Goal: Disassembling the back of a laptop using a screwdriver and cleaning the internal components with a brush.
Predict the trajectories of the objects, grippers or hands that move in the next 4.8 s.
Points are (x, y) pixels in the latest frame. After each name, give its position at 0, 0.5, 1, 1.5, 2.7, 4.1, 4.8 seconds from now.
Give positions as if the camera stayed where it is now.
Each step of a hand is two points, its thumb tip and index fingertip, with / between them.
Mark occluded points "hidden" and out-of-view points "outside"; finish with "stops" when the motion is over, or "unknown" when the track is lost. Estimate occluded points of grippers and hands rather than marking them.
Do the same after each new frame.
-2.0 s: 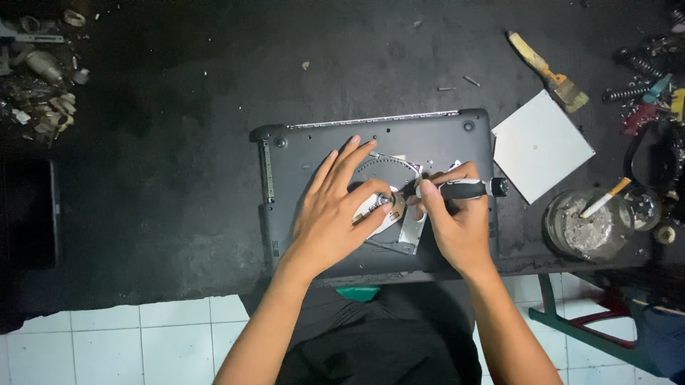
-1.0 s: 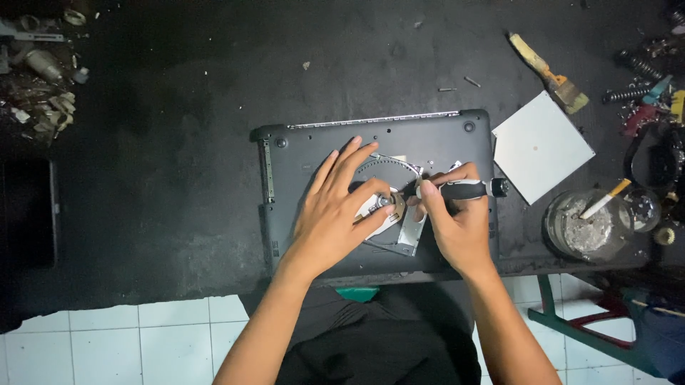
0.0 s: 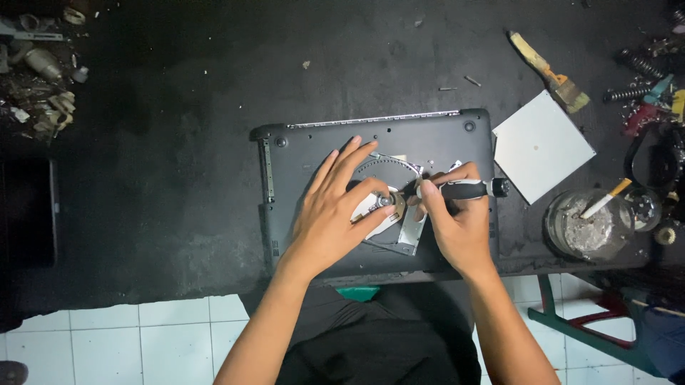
right hand: (428, 183)/(432, 182) (427, 184)/(429, 184) (426, 183)/(429, 182) (428, 184)/(429, 183) (426, 183)/(431, 182) (421, 187)/(426, 188) (414, 190)/(424, 188)

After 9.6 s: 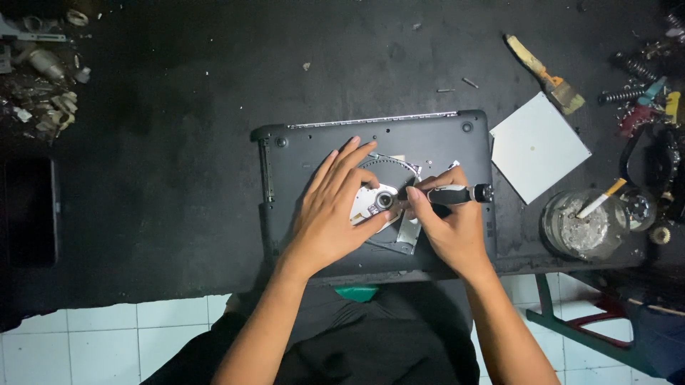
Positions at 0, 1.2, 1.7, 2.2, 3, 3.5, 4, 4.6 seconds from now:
left hand: (388, 218)/(377, 190) (388, 218)/(377, 190) (388, 216)/(377, 190) (386, 217)/(378, 190) (389, 218)/(381, 192) (387, 210)/(381, 195) (387, 207)/(380, 194) (387, 198)/(383, 175)

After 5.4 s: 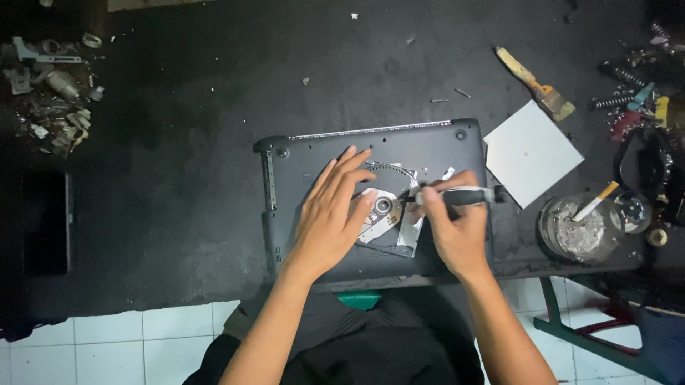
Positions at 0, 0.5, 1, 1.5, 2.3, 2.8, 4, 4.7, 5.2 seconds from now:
black and silver screwdriver: (455, 196) (517, 151) (494, 170) stops
paintbrush with yellowish wooden handle: (536, 87) (536, 87) (533, 83) (557, 81) (403, 181) (407, 188) (440, 190) (441, 187) (437, 200)
left hand: (375, 195)/(377, 179) (399, 245)/(390, 175) (397, 262)/(386, 167) (397, 258)/(386, 167) (394, 256)/(375, 161) (393, 255)/(369, 157) (399, 254)/(377, 159) stops
right hand: (428, 188)/(432, 192) (502, 163)/(524, 172) (531, 80)/(563, 64) (543, 94)/(563, 62) (390, 191)/(406, 181) (398, 190)/(405, 182) (426, 181)/(423, 192) (430, 179)/(423, 185) (422, 186)/(419, 198)

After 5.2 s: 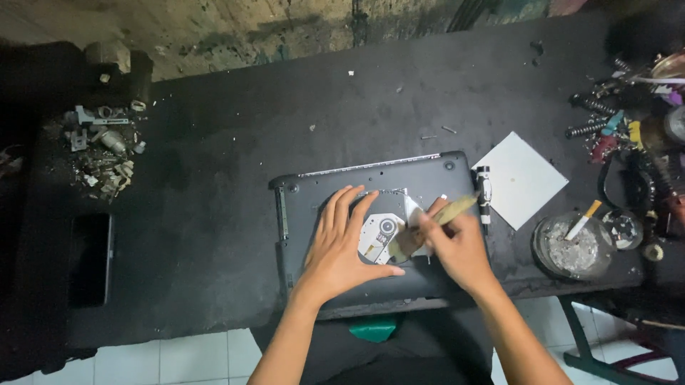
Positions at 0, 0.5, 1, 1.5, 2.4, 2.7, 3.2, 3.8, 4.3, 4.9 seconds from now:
paintbrush with yellowish wooden handle: (431, 226) (433, 216) (432, 224) (441, 212) (437, 215) (434, 223) (438, 213) (436, 219) (439, 212) (435, 220)
right hand: (418, 214)/(416, 225) (423, 205)/(418, 219) (421, 212)/(419, 228) (428, 205)/(425, 212) (428, 207)/(424, 220) (422, 212)/(422, 228) (426, 206)/(423, 216) (423, 211)/(421, 221) (428, 207)/(424, 211) (423, 211)/(421, 225)

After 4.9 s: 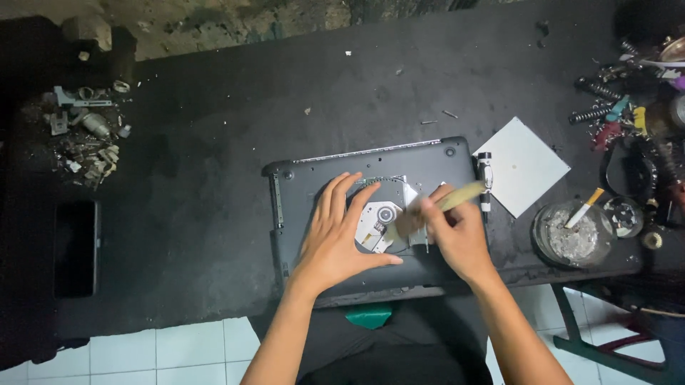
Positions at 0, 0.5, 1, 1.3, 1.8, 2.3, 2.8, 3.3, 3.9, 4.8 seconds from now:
paintbrush with yellowish wooden handle: (435, 209) (438, 201) (436, 208) (436, 217) (437, 211) (436, 203) (440, 200) (433, 213) (437, 212) (467, 197)
right hand: (423, 199)/(420, 213) (424, 192)/(417, 201) (430, 194)/(423, 209) (426, 204)/(425, 221) (429, 198)/(425, 221) (430, 196)/(417, 204) (430, 193)/(417, 194) (426, 202)/(423, 221) (428, 200)/(425, 220) (468, 183)/(444, 194)

